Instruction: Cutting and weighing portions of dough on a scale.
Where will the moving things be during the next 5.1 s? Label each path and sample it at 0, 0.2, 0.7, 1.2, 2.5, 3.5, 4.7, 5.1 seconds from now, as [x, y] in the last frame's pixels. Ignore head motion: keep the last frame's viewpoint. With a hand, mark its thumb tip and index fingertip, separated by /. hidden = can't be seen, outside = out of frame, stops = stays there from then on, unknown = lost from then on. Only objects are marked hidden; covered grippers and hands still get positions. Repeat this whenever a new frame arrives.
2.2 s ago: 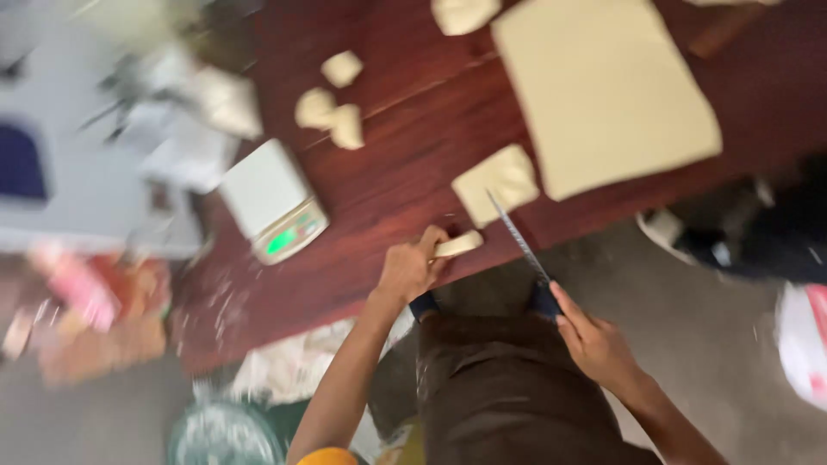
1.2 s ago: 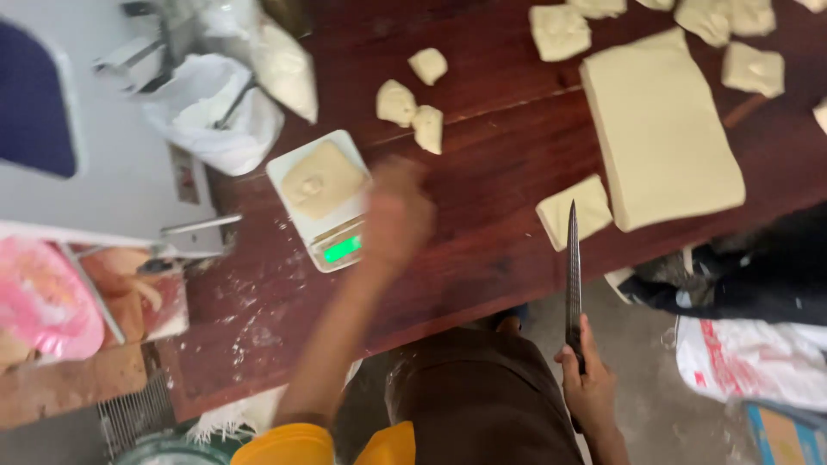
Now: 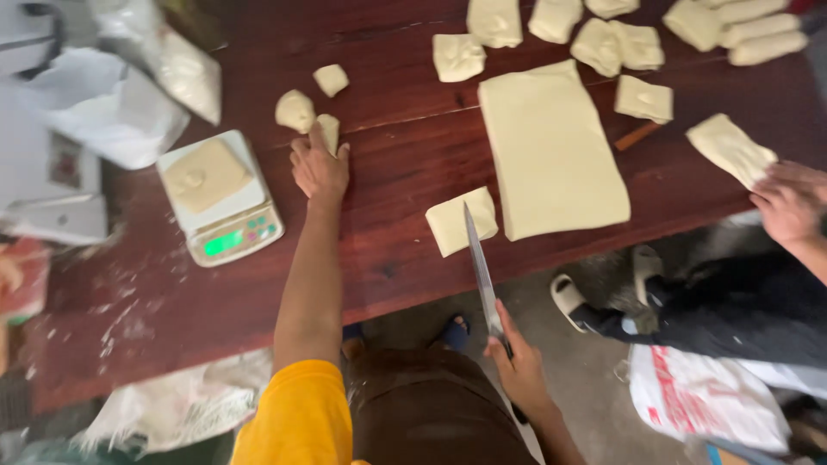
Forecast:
large kitchen knife with black handle: [488, 297] [506, 330] [412, 285] [411, 263] [441, 285] [404, 272] [443, 296] [422, 291]
small dough scrap: [328, 132] [332, 117] [392, 248] [410, 257] [405, 264] [357, 230] [378, 253] [365, 245]
left hand: [344, 151]/[315, 126] [341, 134]/[328, 113] [391, 263]/[384, 235] [392, 262]/[385, 251] [400, 274]/[397, 251] [344, 241]/[338, 231] [383, 282]/[354, 251] [360, 257]/[357, 236]
right hand: [492, 340]/[502, 302] [495, 364]/[511, 326] [423, 339]/[425, 298] [427, 307]/[421, 270] [451, 335]/[457, 293] [421, 323]/[419, 288] [450, 327]/[449, 290] [421, 329]/[431, 291]

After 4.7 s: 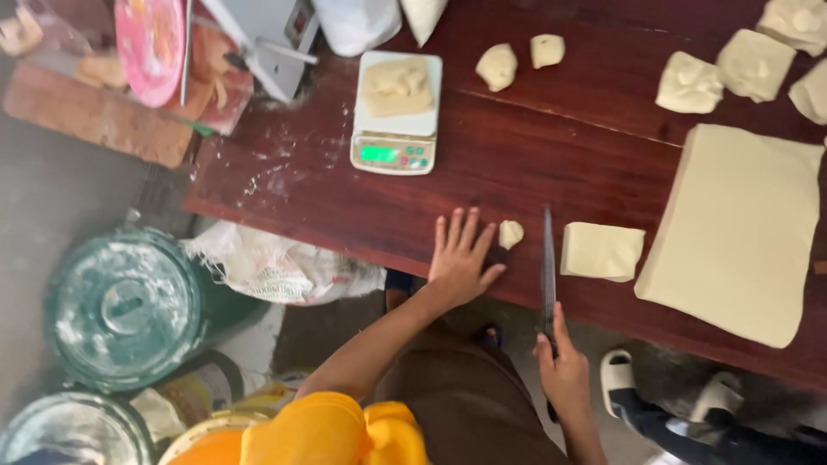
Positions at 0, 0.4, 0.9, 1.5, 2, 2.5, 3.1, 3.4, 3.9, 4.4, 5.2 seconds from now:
large kitchen knife with black handle: [548, 305] [530, 290] [525, 269] [495, 236] [491, 257] [509, 269] [514, 294] [516, 277] [509, 248] [529, 221] [686, 253]
square dough portion: [397, 87] [397, 87] [397, 87] [397, 87] [397, 87] [397, 87] [397, 87] [397, 87] [376, 68] outside outside
small dough scrap: [510, 234] [504, 220] [503, 220] [500, 216] [494, 194] stops
left hand: [500, 262]/[489, 220] [491, 228]/[501, 208] [496, 236]/[494, 211] [483, 231]/[481, 223] [384, 87]/[374, 79] [475, 220]/[479, 190] [479, 227]/[490, 203] [472, 190]/[485, 157] [396, 78]/[394, 46] outside unknown
right hand: [539, 337]/[557, 303] [512, 323]/[539, 294] [516, 319]/[538, 288] [498, 291]/[505, 256] [486, 308]/[500, 274] [497, 316]/[516, 284] [510, 322]/[527, 294] [508, 306]/[528, 282] [495, 275]/[523, 252] [518, 248]/[543, 227] [651, 273]/[690, 271]

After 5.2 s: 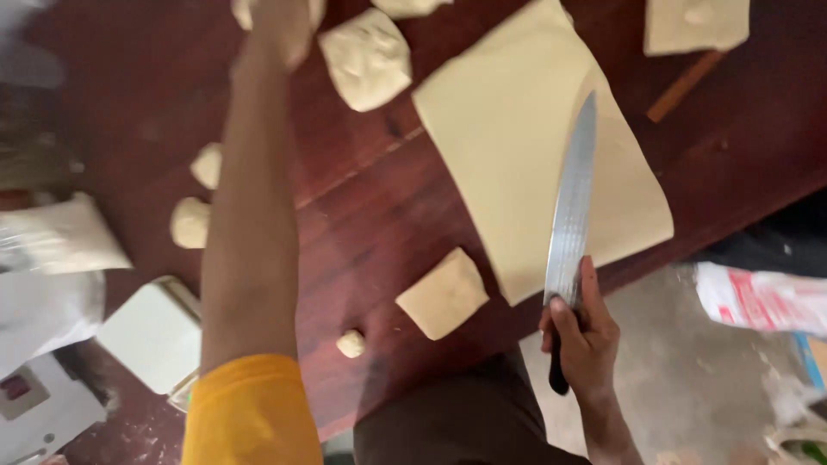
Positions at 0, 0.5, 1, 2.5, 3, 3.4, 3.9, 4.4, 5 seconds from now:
large kitchen knife with black handle: [567, 243] [483, 308] [482, 291] [453, 381] [529, 306] [512, 317] [409, 357] [462, 339] [568, 267]
square dough portion: [211, 102] outside stops
square dough portion: [442, 294] [442, 294] [442, 294] [183, 379] [185, 349] stops
small dough scrap: [350, 344] [350, 344] [350, 344] [350, 344] [335, 223] [364, 328] [308, 342] [256, 397] outside
narrow dough strip: hidden hidden hidden [511, 196] [511, 196] [511, 196] [511, 196] [511, 196] [463, 242]
right hand: [557, 304]/[586, 259] [500, 365]/[516, 320] [527, 355]/[506, 321] [491, 423]/[475, 389] [562, 359]/[556, 322] [549, 356]/[537, 314] [452, 401]/[435, 363] [489, 392]/[487, 347] [584, 328]/[592, 273]

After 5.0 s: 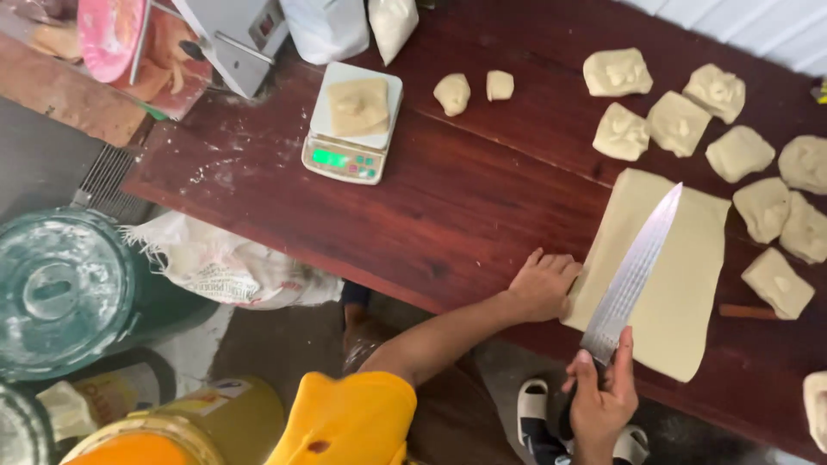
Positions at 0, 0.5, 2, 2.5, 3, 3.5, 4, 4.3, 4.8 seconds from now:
large kitchen knife with black handle: [618, 304] [519, 272] [490, 295] [499, 294] [507, 290] [474, 261] [470, 238] [470, 296] [472, 299]
narrow dough strip: [536, 260] [497, 240] [479, 228] [479, 228] [479, 237] [479, 224] [488, 228] [481, 237] [481, 237]
left hand: [567, 298]/[580, 265] [480, 243]/[481, 223] [404, 119]/[386, 88] [474, 282]/[471, 236] [460, 247]/[467, 221] [466, 230]/[464, 217] [466, 228]/[463, 222] [444, 214]/[443, 208] [359, 86]/[351, 58]
right hand: [581, 352]/[623, 325] [504, 326]/[534, 295] [475, 337]/[498, 306] [485, 333]/[509, 305] [496, 332]/[520, 299] [460, 315]/[481, 285] [459, 291]/[476, 262] [465, 341]/[479, 309] [469, 345]/[485, 316]

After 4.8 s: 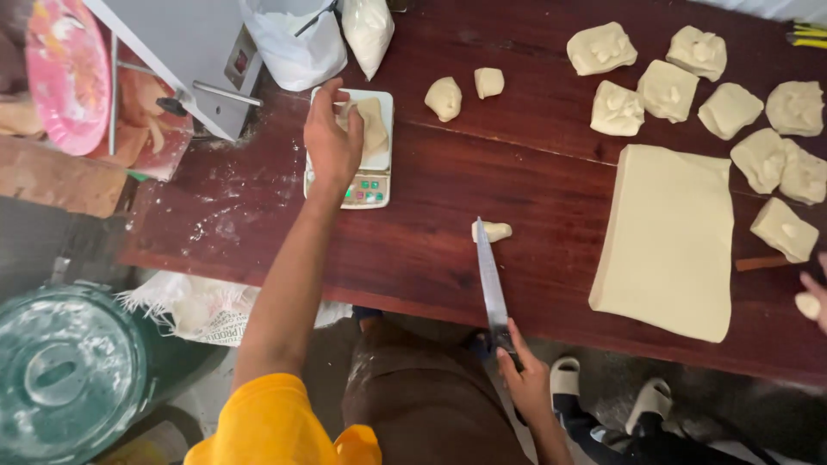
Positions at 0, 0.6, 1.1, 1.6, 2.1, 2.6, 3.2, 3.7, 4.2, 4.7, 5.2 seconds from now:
large kitchen knife with black handle: [495, 304] [536, 275] [544, 281] [485, 266] [478, 233] [500, 304] [480, 287] [530, 305] [542, 307] [523, 292] [530, 260]
narrow dough strip: [492, 231] [492, 231] [492, 231] [490, 248] [496, 230] [491, 231] [491, 231] [500, 245] [501, 242] [498, 240] [498, 221]
left hand: [353, 108]/[341, 81] [388, 265]/[389, 262] [419, 289]/[414, 293] [468, 263]/[464, 248] [476, 235]/[471, 234] [407, 172]/[403, 167] [355, 118]/[354, 103] [496, 286]/[493, 251] [493, 260]/[488, 229] [488, 274]/[490, 237] [386, 159]/[384, 114]
right hand: [500, 351]/[510, 319] [526, 316]/[552, 287] [548, 316]/[548, 273] [495, 322]/[501, 287] [486, 297]/[494, 262] [507, 350]/[512, 313] [488, 350]/[501, 316] [520, 331]/[536, 297] [522, 328]/[533, 293] [510, 315]/[531, 285] [515, 303]/[552, 293]

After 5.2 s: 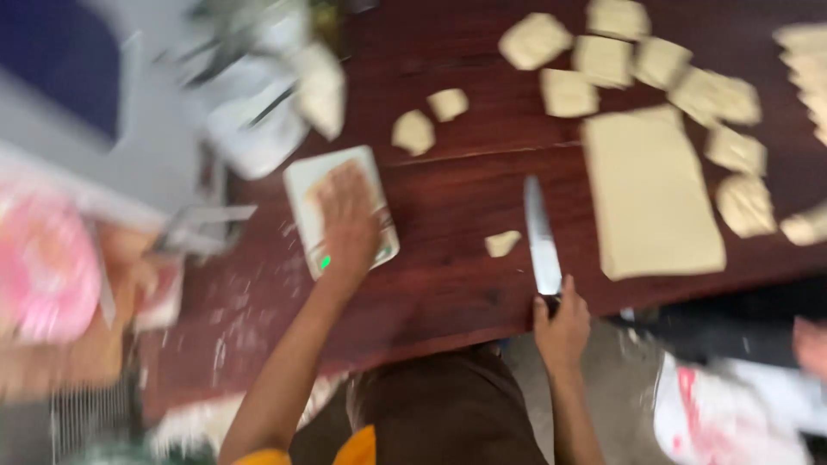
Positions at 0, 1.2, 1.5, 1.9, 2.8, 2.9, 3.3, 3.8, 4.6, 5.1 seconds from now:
large kitchen knife with black handle: [545, 258] [634, 226] [634, 226] [634, 226] [540, 244] [560, 245] [734, 197] [730, 149] [696, 132] [682, 135]
square dough portion: [341, 194] [488, 237] [499, 219] [666, 88] [643, 37] [641, 32] [641, 32] [641, 32] hidden hidden
narrow dough strip: [501, 243] [501, 243] [501, 243] [501, 243] [481, 237] [478, 235] [435, 158] [436, 168] stops
left hand: [378, 212]/[362, 174] [510, 196]/[513, 197] [501, 180]/[510, 201] [451, 240]/[442, 223] [479, 252]/[483, 223] [476, 241]/[479, 217] [480, 194]/[463, 160] [500, 214]/[485, 185] [502, 212]/[486, 186] [511, 210]/[493, 184]
right hand: [543, 299]/[573, 278] [539, 221]/[530, 209] [563, 205]/[563, 196] [720, 83]/[763, 60] [511, 309]/[535, 272] [520, 309]/[539, 275] [612, 250]/[612, 240] [636, 206]/[646, 164] [635, 184]/[641, 146] [638, 180]/[648, 140]

